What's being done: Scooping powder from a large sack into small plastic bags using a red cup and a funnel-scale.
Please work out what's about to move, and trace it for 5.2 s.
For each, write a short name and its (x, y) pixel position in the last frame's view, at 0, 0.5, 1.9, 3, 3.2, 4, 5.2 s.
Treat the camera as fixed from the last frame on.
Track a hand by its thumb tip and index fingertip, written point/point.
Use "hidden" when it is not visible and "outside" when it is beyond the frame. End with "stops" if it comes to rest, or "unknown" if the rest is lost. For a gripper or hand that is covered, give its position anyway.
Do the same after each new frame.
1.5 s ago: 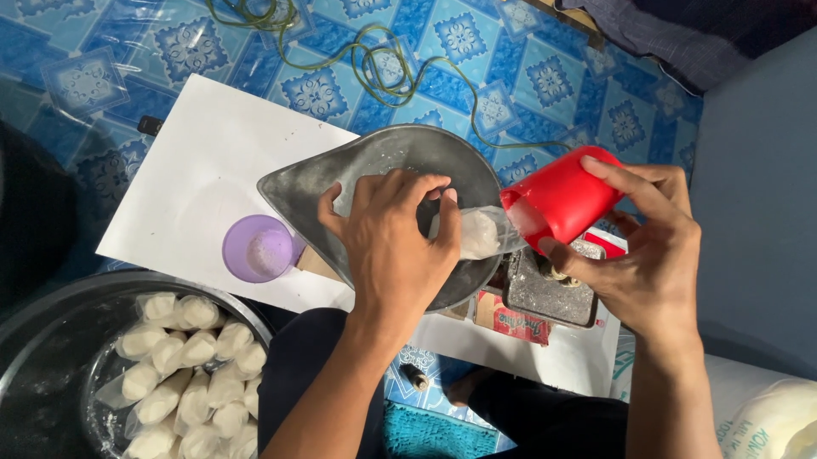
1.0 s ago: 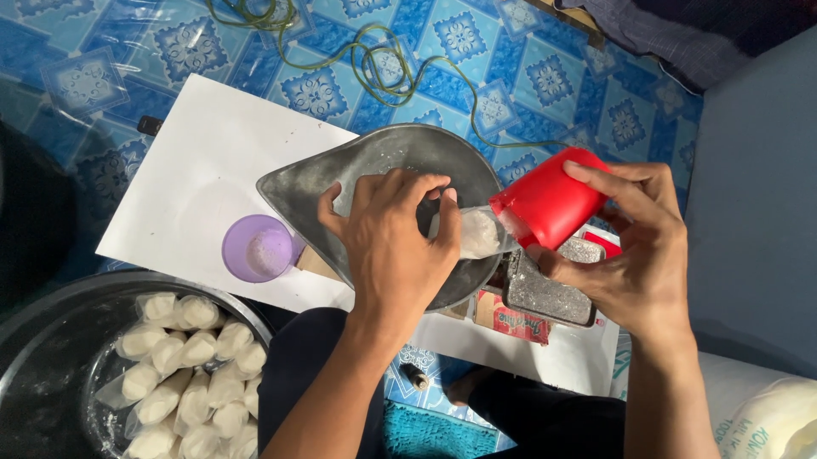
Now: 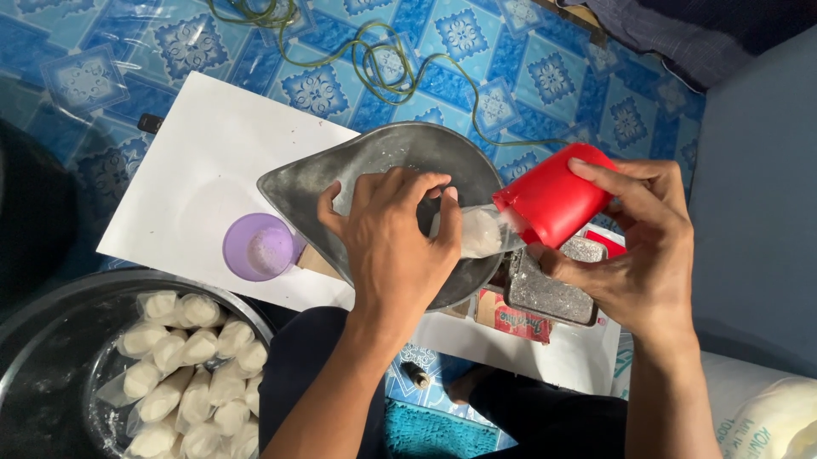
right hand: (533, 257)/(581, 166) (577, 225)/(604, 155) (540, 256)/(577, 166) (538, 255)/(574, 168) (535, 255)/(573, 167) (537, 255)/(576, 166) (572, 239)/(610, 152)

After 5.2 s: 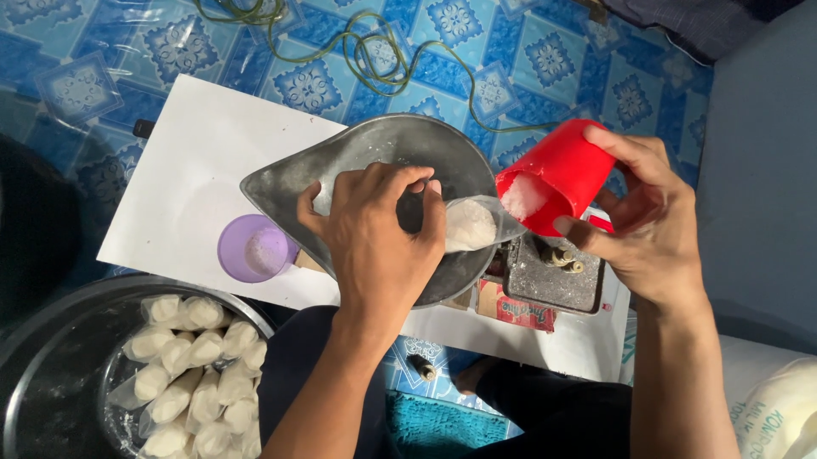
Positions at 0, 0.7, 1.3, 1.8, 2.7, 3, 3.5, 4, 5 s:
red plastic cup: (555, 180) (536, 182) (534, 181) (532, 183) (564, 178) (573, 180) (573, 183) (577, 184) (588, 189)
right hand: (561, 227)/(596, 135) (530, 245)/(565, 149) (526, 243)/(562, 150) (521, 247)/(555, 151) (592, 207)/(605, 134) (605, 203)/(612, 136) (608, 205)/(611, 137) (612, 205)/(611, 139) (629, 201)/(615, 147)

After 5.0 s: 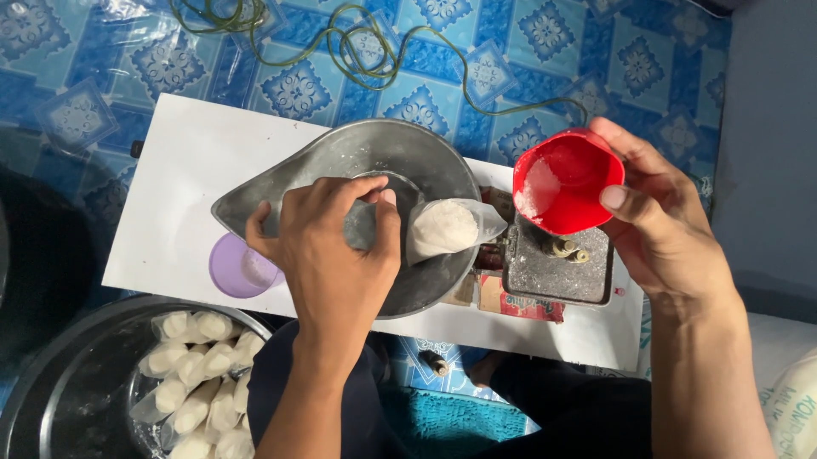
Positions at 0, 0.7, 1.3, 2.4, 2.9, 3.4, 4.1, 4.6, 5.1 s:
left hand: (384, 202)/(390, 192) (386, 202)/(392, 192) (459, 293)/(403, 163) (454, 293)/(407, 165) (453, 293)/(407, 167) (452, 292)/(406, 168) (452, 294)/(406, 169) (454, 288)/(404, 166) (456, 288)/(404, 166)

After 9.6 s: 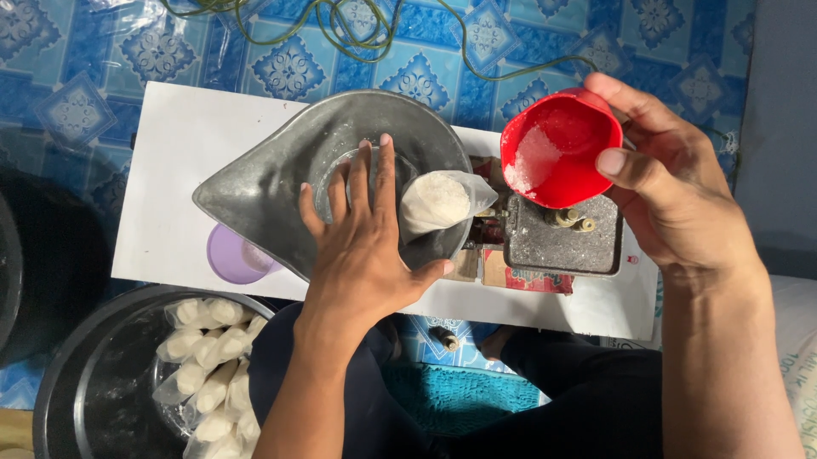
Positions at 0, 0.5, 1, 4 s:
red plastic cup: (560, 149) (558, 150) (595, 150) outside
left hand: (454, 266)/(383, 141) (475, 264)/(382, 132) (371, 183)/(354, 114) (438, 156)/(420, 133)
right hand: (603, 158)/(591, 85) (601, 159)/(588, 88) (653, 160)/(627, 86) outside

